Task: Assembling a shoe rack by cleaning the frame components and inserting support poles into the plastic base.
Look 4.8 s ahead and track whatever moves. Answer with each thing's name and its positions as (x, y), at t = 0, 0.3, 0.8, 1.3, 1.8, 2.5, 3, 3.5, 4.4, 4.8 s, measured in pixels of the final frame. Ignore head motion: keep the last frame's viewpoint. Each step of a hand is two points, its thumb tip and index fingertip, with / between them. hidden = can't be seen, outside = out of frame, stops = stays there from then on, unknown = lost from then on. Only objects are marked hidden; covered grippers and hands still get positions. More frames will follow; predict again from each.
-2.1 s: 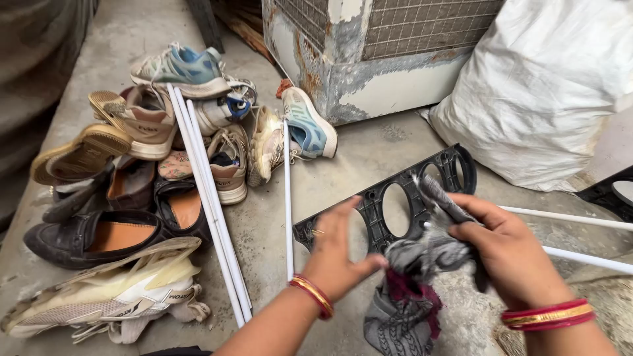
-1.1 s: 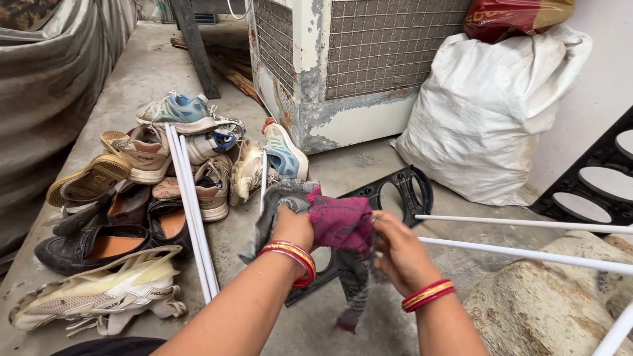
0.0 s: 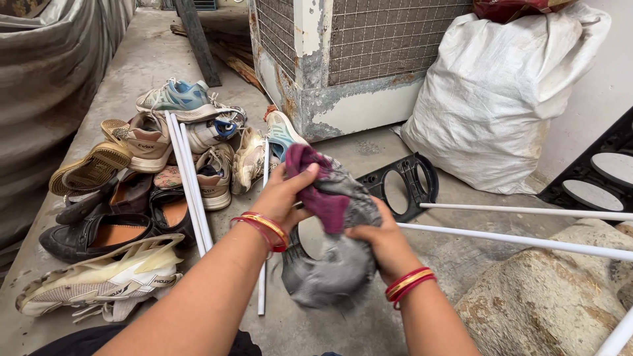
grey and magenta cloth: (334, 218) (423, 207) (382, 146) (448, 141) (363, 203) (448, 150) (332, 253) (380, 322) (402, 220) (411, 234)
black plastic rack side panel with two white poles attached: (376, 198) (376, 198) (320, 223) (326, 219) (325, 230) (337, 224) (337, 212) (346, 230) (346, 261) (347, 254)
left hand: (313, 167)/(310, 159) (260, 211)/(262, 202) (268, 218)/(275, 217) (265, 220)/(272, 219) (264, 219)/(269, 218) (265, 220)/(271, 219) (264, 222)/(270, 222) (265, 228)/(270, 229) (331, 317)/(311, 264) (332, 320)/(306, 257)
right hand: (347, 230)/(356, 194) (455, 198)/(486, 175) (363, 227)/(374, 181) (435, 159)/(474, 138) (391, 199)/(392, 166) (449, 171)/(475, 138) (365, 238)/(340, 227) (375, 309)/(365, 301) (418, 215)/(407, 189) (424, 239)/(419, 232)

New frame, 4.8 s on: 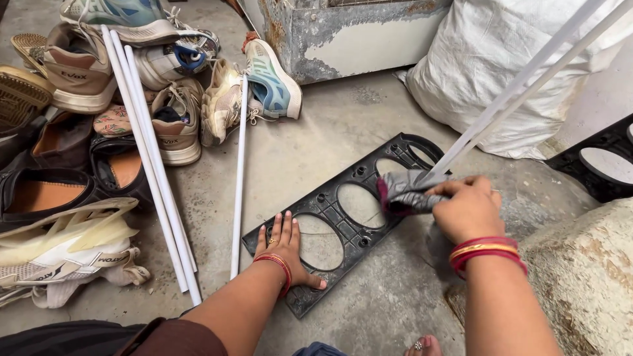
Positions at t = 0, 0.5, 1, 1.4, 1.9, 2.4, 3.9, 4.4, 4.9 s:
grey and magenta cloth: (420, 198) (385, 271) (387, 272) (401, 274) (385, 260) (377, 260) (385, 244) (375, 233) (351, 226)
left hand: (324, 291)/(293, 219) (325, 293)/(301, 216) (329, 295)/(298, 221) (328, 295)/(298, 220) (329, 295)/(304, 217) (328, 298)/(299, 221) (326, 297)/(304, 219) (327, 298)/(305, 220) (328, 298)/(306, 228)
right hand: (437, 204)/(430, 195) (366, 240)/(367, 216) (377, 238)/(366, 230) (419, 219)/(429, 220) (370, 238)/(362, 222) (366, 248)/(371, 236) (374, 240)/(378, 221) (378, 224)/(386, 223) (359, 226)/(362, 215)

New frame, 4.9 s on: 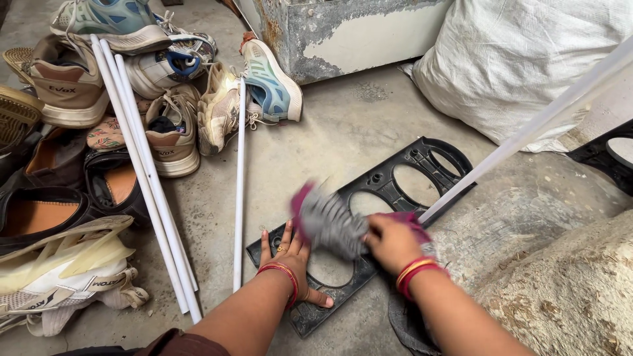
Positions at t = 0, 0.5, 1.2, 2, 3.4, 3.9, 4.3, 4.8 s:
grey and magenta cloth: (356, 235) (357, 238) (383, 196) (313, 176) (347, 222) (350, 233) (631, 255) (521, 311)
left hand: (333, 315)/(308, 238) (331, 314)/(304, 229) (352, 230)/(351, 213) (283, 95)/(282, 70) (313, 113)/(300, 119) (346, 127)/(329, 128) (330, 182)/(324, 170) (309, 242)/(308, 229)
right hand: (365, 235)/(367, 223) (362, 233)/(349, 234) (426, 179)/(409, 161) (340, 220)/(319, 230) (412, 199)/(403, 185) (424, 185)/(411, 159) outside (411, 256)/(413, 226)

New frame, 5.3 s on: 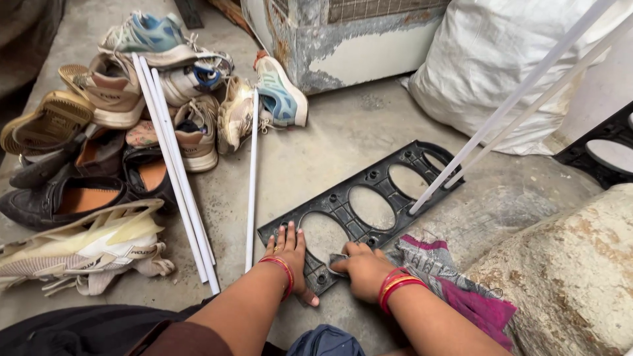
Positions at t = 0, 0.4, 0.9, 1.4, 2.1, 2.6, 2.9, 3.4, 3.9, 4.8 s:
grey and magenta cloth: (450, 287) (440, 288) (443, 288) (443, 285) (438, 288) (445, 286) (442, 289) (451, 283) (440, 289) (437, 283)
right hand: (356, 282)/(331, 274) (343, 283)/(322, 277) (341, 286)/(317, 276) (346, 279)/(322, 270) (337, 281)/(327, 277) (374, 263)/(374, 263) (332, 281)/(334, 280) (386, 264)/(371, 252) (338, 288)/(341, 280) (350, 290)/(328, 286)

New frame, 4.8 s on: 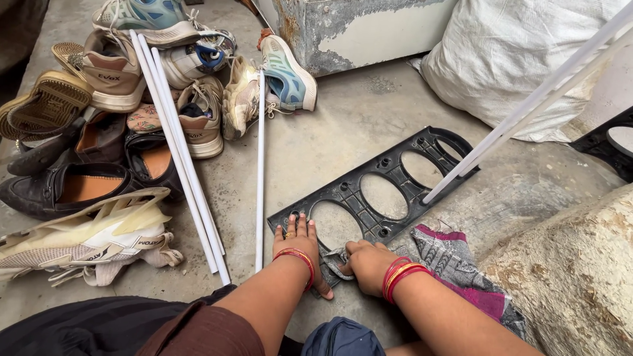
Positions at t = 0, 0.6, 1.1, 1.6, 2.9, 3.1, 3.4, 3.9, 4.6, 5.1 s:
right hand: (362, 277)/(339, 274) (370, 249)/(356, 235) (370, 269)/(369, 263) (351, 273)/(346, 273) (338, 263)/(333, 260) (343, 259)/(337, 259) (355, 253)/(340, 245) (353, 251)/(355, 252) (378, 271)/(351, 267) (390, 230)/(374, 208)

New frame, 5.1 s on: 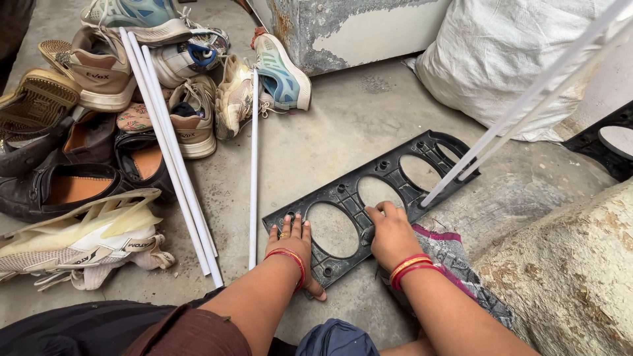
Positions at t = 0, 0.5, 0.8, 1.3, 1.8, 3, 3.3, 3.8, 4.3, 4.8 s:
grey and magenta cloth: (447, 267) (445, 262) (411, 260) (445, 264) (446, 265) (450, 256) (442, 258) (506, 2) (402, 183) (382, 234)
right hand: (384, 232)/(367, 210) (374, 254)/(367, 251) (402, 213)/(399, 198) (373, 250)/(362, 241) (379, 251)/(367, 239) (381, 223)/(391, 177) (405, 257)/(389, 226) (434, 160)/(431, 160) (463, 179)/(454, 142) (417, 292)/(402, 281)

